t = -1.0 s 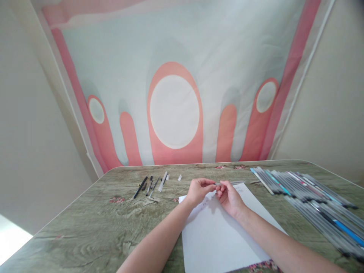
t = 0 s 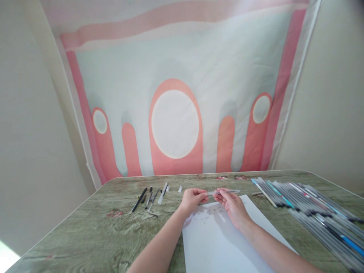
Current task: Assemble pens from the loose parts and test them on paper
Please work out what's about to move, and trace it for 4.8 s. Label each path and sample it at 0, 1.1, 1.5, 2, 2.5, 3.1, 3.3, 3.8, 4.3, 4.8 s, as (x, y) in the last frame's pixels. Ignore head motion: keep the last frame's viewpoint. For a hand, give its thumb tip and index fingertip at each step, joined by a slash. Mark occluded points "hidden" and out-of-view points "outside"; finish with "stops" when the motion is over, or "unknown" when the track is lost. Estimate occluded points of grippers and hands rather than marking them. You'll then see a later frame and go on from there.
left hand: (208, 195)/(208, 194) (210, 195)/(209, 194) (210, 196)/(209, 195) (211, 197)/(209, 195) (211, 198)/(209, 195) (208, 188)/(211, 199) stops

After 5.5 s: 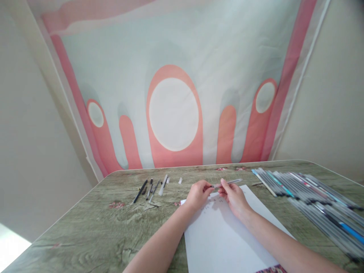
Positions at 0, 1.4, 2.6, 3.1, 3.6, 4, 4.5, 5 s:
left hand: (213, 189)/(212, 191) (212, 188)/(211, 194) (216, 194)/(210, 195) (216, 192)/(212, 194) (216, 193)/(211, 195) (217, 192)/(215, 193) (215, 190)/(214, 191) (204, 194)/(201, 195)
right hand: (222, 181)/(221, 186) (222, 181)/(222, 187) (224, 182)/(222, 188) (226, 182)/(223, 188) (224, 182)/(223, 188) (224, 181)/(224, 188) (223, 184)/(223, 175) (219, 183)/(217, 184)

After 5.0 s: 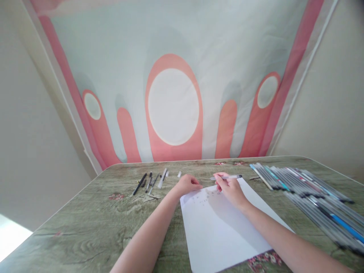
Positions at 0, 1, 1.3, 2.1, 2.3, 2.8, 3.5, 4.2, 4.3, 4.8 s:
clear pen barrel: (226, 177) (220, 183) (220, 183) (221, 183) (223, 181) stops
left hand: (202, 187)/(199, 188) (205, 191)/(200, 190) (204, 191)/(200, 190) (205, 191)/(201, 190) (201, 184)/(197, 185) (182, 175)/(180, 171) (176, 164)/(177, 163) (178, 174)/(180, 173) (175, 174)/(177, 174) (176, 176)/(175, 176)
right hand: (217, 177)/(215, 178) (213, 185)/(216, 190) (214, 185)/(216, 190) (216, 184)/(217, 188) (216, 183)/(217, 187) (215, 181)/(217, 182) stops

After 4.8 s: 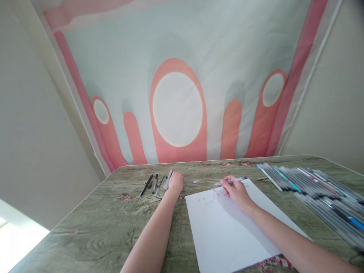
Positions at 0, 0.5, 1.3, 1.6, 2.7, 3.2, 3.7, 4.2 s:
clear pen barrel: (231, 180) (231, 181) (230, 181) (231, 181) (234, 187) (226, 193) stops
left hand: (182, 177)/(181, 177) (183, 178)/(183, 179) (185, 177)/(185, 179) (201, 173)/(201, 172) (213, 177)/(213, 176) (207, 174)/(209, 176) stops
right hand: (222, 180)/(223, 183) (222, 181)/(223, 183) (222, 180)/(223, 183) (223, 180)/(222, 182) (227, 180)/(222, 172) (220, 189)/(214, 181) stops

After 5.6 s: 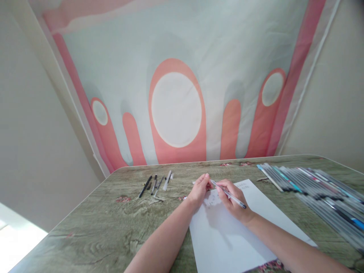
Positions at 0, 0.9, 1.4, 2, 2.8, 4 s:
clear pen barrel: (227, 193) (227, 193) (228, 193) (229, 194) (229, 194) (223, 184)
left hand: (208, 175)/(211, 183) (208, 176)/(212, 183) (208, 176)/(212, 183) (209, 176)/(211, 184) (208, 175)/(210, 184) (201, 184)/(200, 181)
right hand: (220, 190)/(217, 186) (220, 191)/(217, 186) (220, 191)/(217, 187) (221, 192)/(218, 188) (221, 192)/(217, 187) (223, 181)/(219, 182)

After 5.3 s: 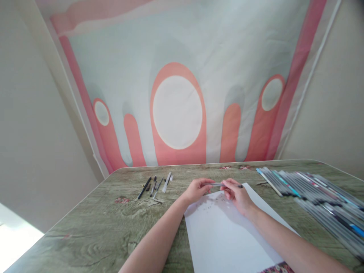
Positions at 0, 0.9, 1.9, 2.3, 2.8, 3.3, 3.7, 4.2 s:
clear pen barrel: (225, 185) (219, 187) (217, 190) (218, 189) (216, 189) (230, 172) (263, 177) (265, 179)
clear pen cap: (212, 184) (205, 184) hidden hidden hidden (219, 165) (253, 168) (257, 170)
left hand: (213, 188)/(215, 184) (214, 189)/(210, 184) (216, 190)/(210, 188) (216, 190)/(210, 188) (210, 182)/(206, 181) (205, 180)/(201, 173) stops
right hand: (225, 182)/(224, 186) (219, 186)/(218, 194) (219, 189)/(222, 202) (219, 188)/(222, 201) (216, 188)/(215, 198) (237, 176)/(237, 183) (267, 175)/(271, 180) (264, 180)/(269, 181)

